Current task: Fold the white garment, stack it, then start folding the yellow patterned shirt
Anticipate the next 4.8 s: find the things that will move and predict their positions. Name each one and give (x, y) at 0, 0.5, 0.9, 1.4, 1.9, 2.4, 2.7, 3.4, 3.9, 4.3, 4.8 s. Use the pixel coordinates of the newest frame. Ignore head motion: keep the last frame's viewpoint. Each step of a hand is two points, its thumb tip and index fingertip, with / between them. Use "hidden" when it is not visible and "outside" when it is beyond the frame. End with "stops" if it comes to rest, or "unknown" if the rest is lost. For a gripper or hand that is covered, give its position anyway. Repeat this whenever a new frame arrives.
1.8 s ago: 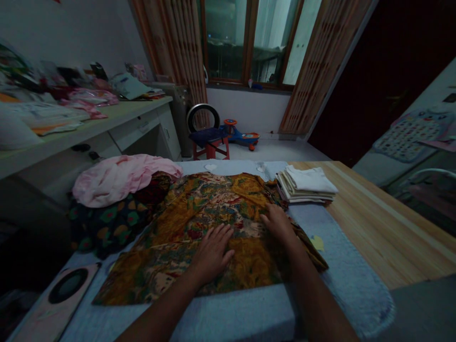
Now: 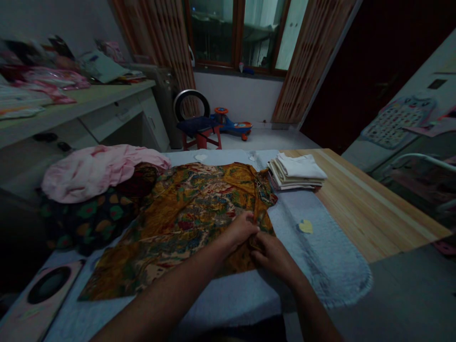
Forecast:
left hand: (260, 231)/(258, 220) (242, 232)/(251, 215) (246, 234)/(249, 220) (241, 238)/(248, 221) (239, 245)/(242, 244) (235, 256)/(242, 255) (238, 228)/(244, 225) (246, 184)/(248, 184) (241, 190)/(242, 184) (238, 175)/(240, 181) (226, 178)/(224, 179)
right hand: (257, 253)/(257, 250) (252, 259)/(251, 260) (247, 264)/(246, 261) (246, 267)/(243, 268) (265, 208)/(266, 211) (262, 202)/(262, 201) (258, 196)/(256, 193) (257, 198)/(252, 191) (252, 200)/(249, 195) (250, 200)/(247, 190) (249, 200)/(244, 192)

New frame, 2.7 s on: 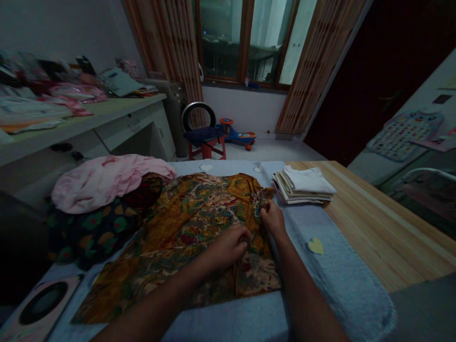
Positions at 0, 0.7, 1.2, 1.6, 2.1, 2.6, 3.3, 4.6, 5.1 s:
left hand: (244, 245)/(250, 243) (251, 197)/(253, 196) (246, 203)/(247, 196) (243, 187)/(245, 194) (231, 190)/(229, 191) (222, 185)/(225, 182) (238, 185)/(237, 185) (246, 180)/(246, 180) (244, 172)/(242, 174)
right hand: (264, 209)/(262, 207) (262, 212)/(258, 204) (257, 214)/(254, 208) (255, 213)/(253, 203) (254, 213)/(249, 205) (250, 200)/(244, 196) stops

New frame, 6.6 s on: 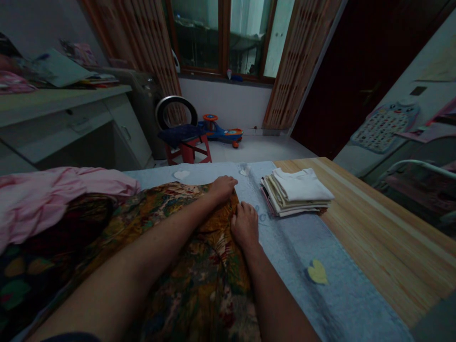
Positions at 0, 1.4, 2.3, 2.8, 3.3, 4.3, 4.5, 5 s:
yellow patterned shirt: (171, 264) (169, 266) (165, 269) (165, 269) (162, 273) stops
left hand: (232, 188)/(234, 186) (221, 255)/(226, 251) (222, 292)/(231, 284) (217, 316)/(221, 308) outside outside outside outside
right hand: (235, 215)/(235, 206) (235, 215)/(237, 207) (243, 310)/(239, 299) outside outside outside (278, 338)/(270, 339) (224, 321)/(222, 284)

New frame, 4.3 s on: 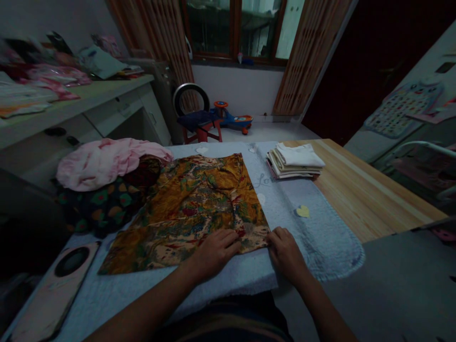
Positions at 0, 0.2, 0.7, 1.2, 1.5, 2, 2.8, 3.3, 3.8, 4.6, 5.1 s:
left hand: (236, 251)/(240, 248) (237, 253)/(241, 251) (234, 254)/(239, 252) (223, 210)/(230, 207) (217, 192)/(216, 184) (217, 180)/(221, 175) (212, 173)/(209, 170) (213, 174)/(213, 174) (212, 175)/(214, 171) (221, 178)/(221, 177) (222, 172)/(220, 177)
right hand: (275, 246)/(267, 245) (271, 239)/(266, 239) (238, 232)/(236, 214) (236, 230)/(230, 214) (235, 231)/(230, 213) (234, 231)/(233, 209) (236, 175)/(232, 174) (236, 166)/(231, 162) (233, 160)/(232, 159) (240, 156)/(238, 155) (241, 157)/(238, 156)

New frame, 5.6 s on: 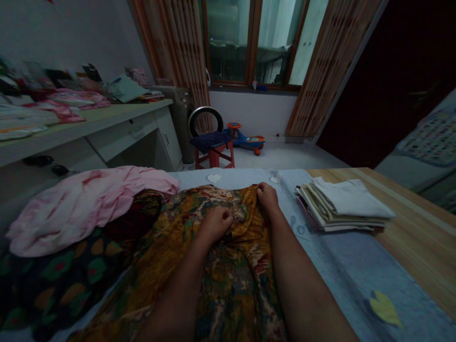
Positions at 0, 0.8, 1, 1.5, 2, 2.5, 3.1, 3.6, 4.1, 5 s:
left hand: (230, 217)/(230, 222) (233, 233)/(231, 231) (231, 221)/(230, 225) (218, 205)/(216, 208) (223, 218)/(232, 215) (227, 212)/(227, 213) (223, 215)/(225, 212) (221, 215)/(227, 213) (221, 217)/(227, 213) (225, 215)/(228, 211)
right hand: (259, 190)/(255, 188) (261, 189)/(257, 188) (261, 189)/(257, 188) (261, 189)/(258, 185) (252, 191)/(248, 187) (257, 187)/(253, 187) (263, 188)/(260, 182) (257, 193)/(251, 188) (254, 193)/(255, 186) (243, 220)/(243, 222)

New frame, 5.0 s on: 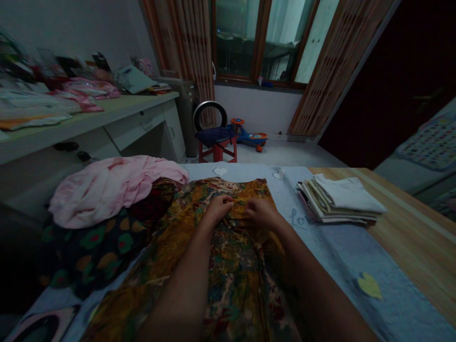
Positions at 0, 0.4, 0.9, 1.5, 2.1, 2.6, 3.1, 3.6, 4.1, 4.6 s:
left hand: (231, 204)/(234, 201) (230, 205)/(234, 199) (228, 205)/(233, 195) (225, 204)/(229, 198) (234, 217)/(233, 197) (224, 211)/(230, 196) (226, 214)/(229, 202) (222, 207)/(225, 201) (216, 207)/(221, 206) (217, 207)/(225, 206)
right hand: (249, 209)/(248, 211) (241, 234)/(241, 234) (249, 238)/(244, 234) (246, 240)/(244, 240) (247, 240)/(245, 239) (252, 231)/(250, 231) (252, 235)/(250, 233) (252, 238)/(247, 235) (251, 230)/(248, 231) (251, 235)/(248, 234)

